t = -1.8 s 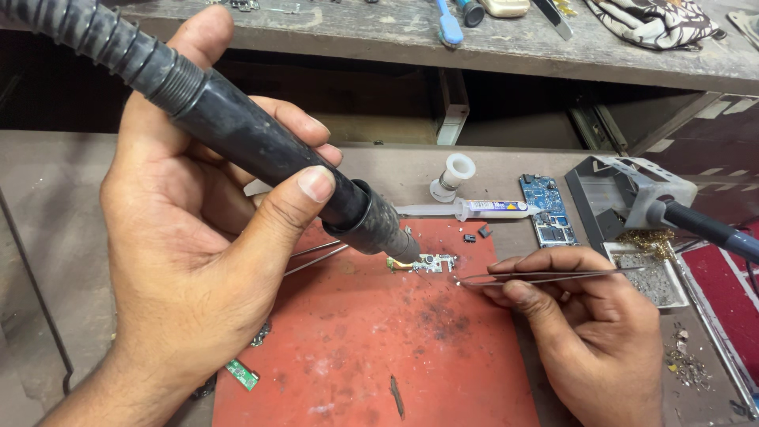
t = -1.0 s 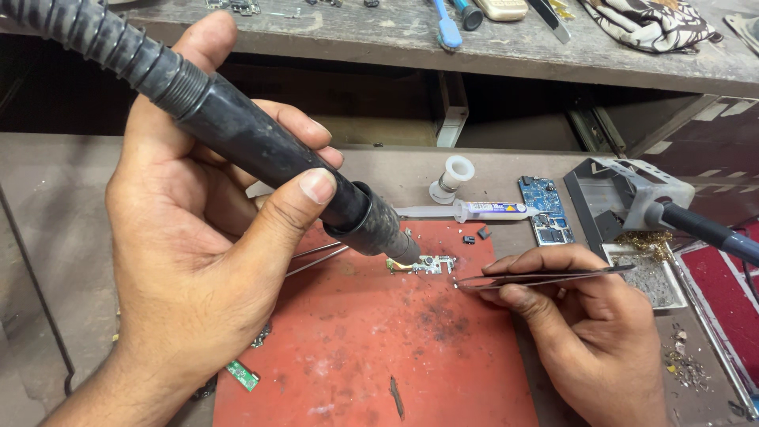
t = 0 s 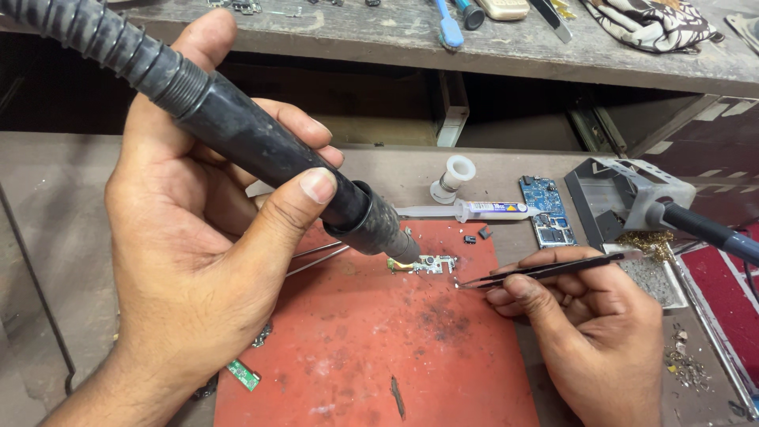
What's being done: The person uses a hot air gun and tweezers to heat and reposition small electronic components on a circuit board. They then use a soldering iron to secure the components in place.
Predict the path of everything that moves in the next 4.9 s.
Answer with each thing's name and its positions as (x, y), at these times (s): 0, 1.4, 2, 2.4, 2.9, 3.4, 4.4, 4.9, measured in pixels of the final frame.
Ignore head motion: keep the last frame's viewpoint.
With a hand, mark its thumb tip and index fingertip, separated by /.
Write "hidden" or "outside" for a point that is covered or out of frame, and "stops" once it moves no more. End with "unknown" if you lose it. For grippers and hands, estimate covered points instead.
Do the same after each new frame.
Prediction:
black hot air gun: (267, 149) (267, 150) (263, 145) (241, 134) (236, 132) (240, 136) (246, 139) (249, 139)
metal tweezers: (548, 269) (585, 267) (526, 268) (502, 272) (566, 243) (552, 234) (544, 263) (500, 286)
left hand: (326, 178)/(220, 25) (326, 179)/(217, 20) (326, 172)/(212, 20) (304, 159)/(203, 15) (300, 152)/(180, 7) (304, 154)/(181, 6) (308, 160)/(185, 8) (306, 162)/(189, 13)
right hand: (521, 279)/(527, 261) (538, 269)/(549, 249) (490, 273)/(494, 257) (478, 281)/(481, 266) (536, 250)/(543, 236) (524, 235)/(528, 223) (513, 268)/(512, 254) (467, 301)/(471, 278)

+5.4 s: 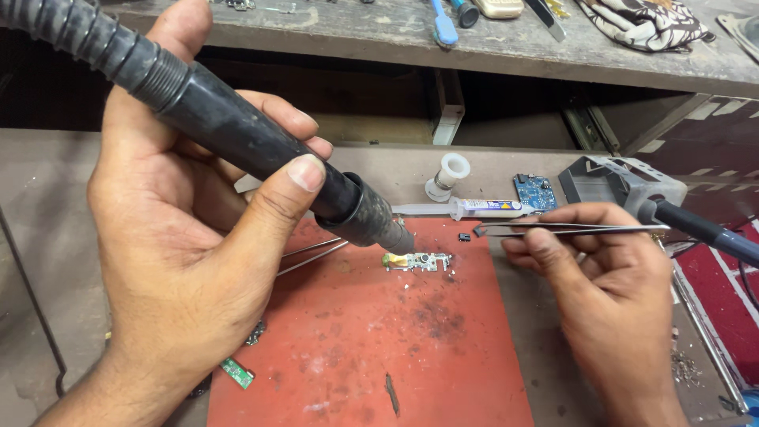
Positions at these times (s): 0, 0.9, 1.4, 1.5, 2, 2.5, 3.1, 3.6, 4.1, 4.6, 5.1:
metal tweezers: (569, 229) (563, 242) (568, 239) (570, 240) (566, 238) (554, 241) (547, 257) (562, 254) (551, 254) (551, 253) (541, 249)
small black connector: (464, 237) (473, 252) (471, 258) (471, 258) (471, 258) (470, 260) (467, 266) (466, 268) (466, 268) (466, 268) (459, 259)
right hand: (538, 234)/(543, 220) (528, 255)/(525, 239) (540, 248)/(539, 231) (540, 250)/(542, 233) (536, 249)/(537, 234) (519, 256)/(522, 239) (517, 267)/(509, 260) (527, 254)/(542, 253) (517, 252)/(531, 248) (511, 253)/(528, 251) (505, 255)/(522, 234)

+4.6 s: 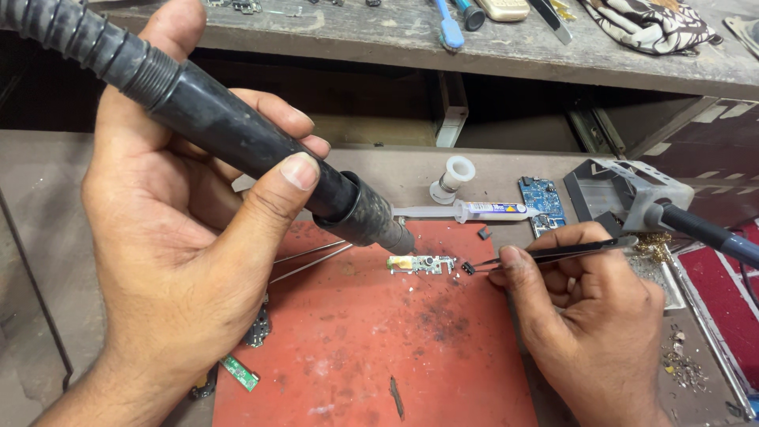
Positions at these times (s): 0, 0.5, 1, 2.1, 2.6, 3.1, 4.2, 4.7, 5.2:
metal tweezers: (554, 253) (544, 249) (532, 243) (527, 248) (535, 247) (528, 255) (521, 230) (515, 231) (515, 230)
small black connector: (468, 268) (462, 258) (450, 265) (451, 264) (457, 262) (454, 262) (449, 269) stops
right hand: (514, 253)/(530, 251) (508, 254)/(525, 234) (499, 252)/(512, 235) (495, 258)/(496, 240) (499, 256)/(513, 237) (494, 261)/(509, 242) (499, 246)/(505, 226) (488, 246)/(496, 233) (484, 246)/(494, 230)

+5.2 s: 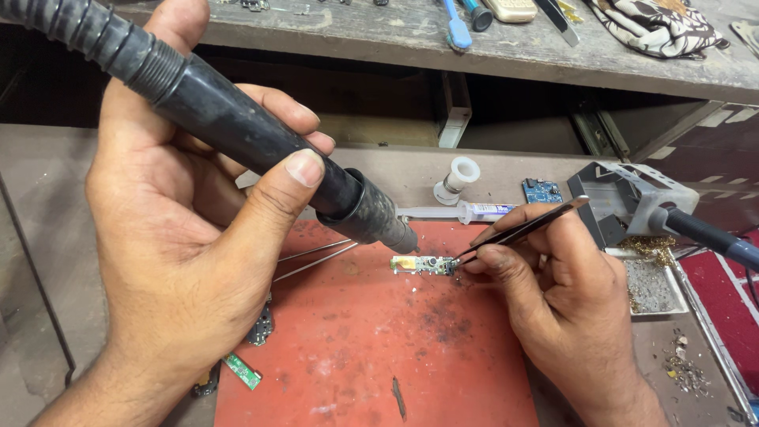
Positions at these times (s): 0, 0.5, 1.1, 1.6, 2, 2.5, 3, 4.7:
black hot air gun: (251, 136) (251, 137) (253, 137) (253, 136) (252, 139) (305, 167) (320, 175) (311, 178)
metal tweezers: (519, 231) (519, 233) (536, 236) (532, 239) (537, 239) (532, 243) (531, 244) (530, 250)
left hand: (313, 160)/(196, 7) (311, 159)/(199, 7) (314, 162)/(198, 12) (314, 160)/(200, 9) (315, 163)/(199, 11) (356, 195)/(258, 44) (366, 208)/(274, 52) (360, 205)/(266, 60)
right hand: (489, 247)/(499, 231) (489, 251)/(497, 237) (506, 241)/(513, 234) (502, 246)/(510, 238) (508, 247)/(515, 237) (504, 251)/(510, 240) (499, 251)/(506, 238) (498, 253)/(506, 243)

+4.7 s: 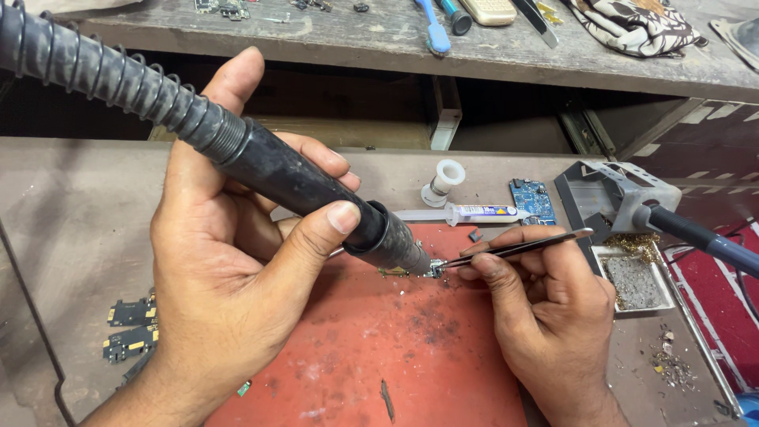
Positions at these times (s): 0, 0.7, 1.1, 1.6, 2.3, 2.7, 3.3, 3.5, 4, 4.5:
left hand: (346, 208)/(249, 65) (348, 207)/(250, 63) (347, 207)/(250, 64) (343, 205)/(238, 58) (342, 205)/(243, 57) (342, 207)/(243, 60) (341, 206)/(240, 58) (341, 206)/(240, 58) (340, 203)/(235, 57) (339, 203)/(233, 55)

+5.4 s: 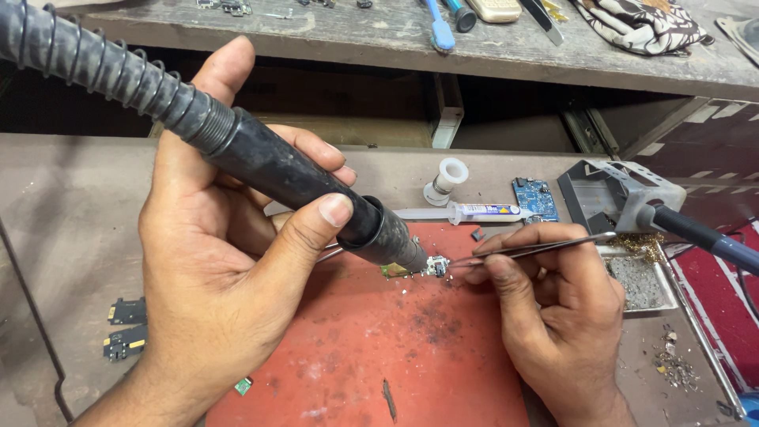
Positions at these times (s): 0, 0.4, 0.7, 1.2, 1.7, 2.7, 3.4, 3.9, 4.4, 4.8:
black hot air gun: (286, 174) (285, 175) (285, 175) (286, 175) (287, 176) (284, 174) (288, 174) (307, 185) stops
left hand: (340, 200)/(235, 52) (340, 202)/(235, 53) (341, 202)/(237, 54) (341, 205)/(237, 53) (343, 206)/(237, 54) (341, 202)/(235, 52) (343, 202)/(237, 53) (351, 212)/(254, 63) (354, 212)/(249, 59) (355, 214)/(253, 57)

